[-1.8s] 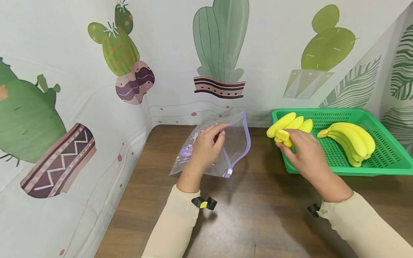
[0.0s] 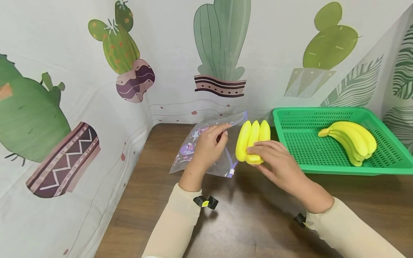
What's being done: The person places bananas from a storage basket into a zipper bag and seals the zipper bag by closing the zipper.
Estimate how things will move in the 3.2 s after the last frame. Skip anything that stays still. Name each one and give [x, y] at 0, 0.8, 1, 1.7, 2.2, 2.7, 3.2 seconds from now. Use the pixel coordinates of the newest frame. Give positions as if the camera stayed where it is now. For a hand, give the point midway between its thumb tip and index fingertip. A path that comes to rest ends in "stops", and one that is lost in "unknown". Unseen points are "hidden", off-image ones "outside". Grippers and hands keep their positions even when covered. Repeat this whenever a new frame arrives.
clear zipper bag with purple trim: [213, 147] [212, 149] [212, 149] [214, 150] [213, 154] stops
small bunch of three bananas: [253, 142] [242, 147] [241, 148] [240, 149] [232, 161] [229, 164] [230, 168]
left hand: [231, 129] [234, 132] [235, 133] [237, 135] [239, 137] [240, 140] [244, 146]
right hand: [252, 159] [244, 166] stops

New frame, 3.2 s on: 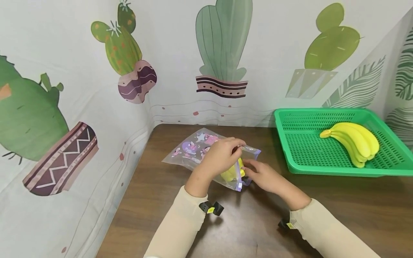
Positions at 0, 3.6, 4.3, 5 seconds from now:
clear zipper bag with purple trim: [213, 157] [221, 159] [220, 156] [221, 155]
small bunch of three bananas: [231, 168] [214, 145] [210, 139] hidden
left hand: [245, 147] [249, 147] [238, 138] [234, 134]
right hand: [243, 165] [232, 155] [236, 160] [245, 156]

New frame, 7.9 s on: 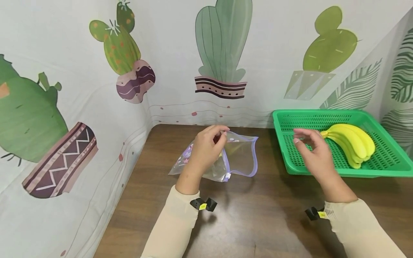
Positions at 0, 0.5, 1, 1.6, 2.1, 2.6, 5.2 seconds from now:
right hand: [297, 135] [303, 134] [310, 132] [317, 132] [322, 131] [324, 131] [360, 139]

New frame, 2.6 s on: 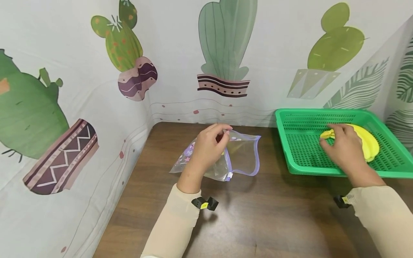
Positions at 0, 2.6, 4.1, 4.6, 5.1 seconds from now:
large bunch of bananas: [356, 143] [351, 142] [344, 144] stops
right hand: [328, 131] [364, 139] [357, 138] stops

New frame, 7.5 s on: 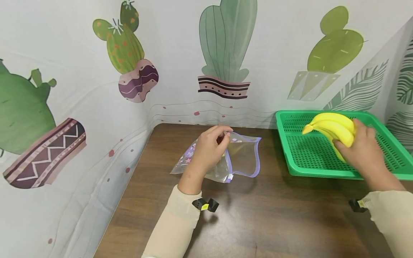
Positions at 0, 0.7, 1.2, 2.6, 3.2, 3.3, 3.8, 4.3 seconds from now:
large bunch of bananas: [335, 131] [332, 130] [328, 131] [315, 132] [307, 135] [306, 136] [301, 139] [298, 139]
right hand: [348, 130] [346, 130] [342, 130] [330, 133] [321, 137] [320, 137] [314, 141] [312, 140]

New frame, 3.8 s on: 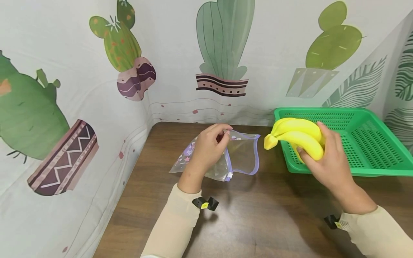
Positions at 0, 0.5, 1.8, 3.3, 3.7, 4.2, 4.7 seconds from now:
large bunch of bananas: [299, 137] [296, 136] [269, 144] [248, 157] [244, 157] [238, 160] [234, 160]
left hand: [231, 131] [232, 131] [233, 131] [236, 133] [237, 134] stops
right hand: [312, 138] [310, 137] [282, 143] [261, 156] [255, 154] [249, 156] [244, 156]

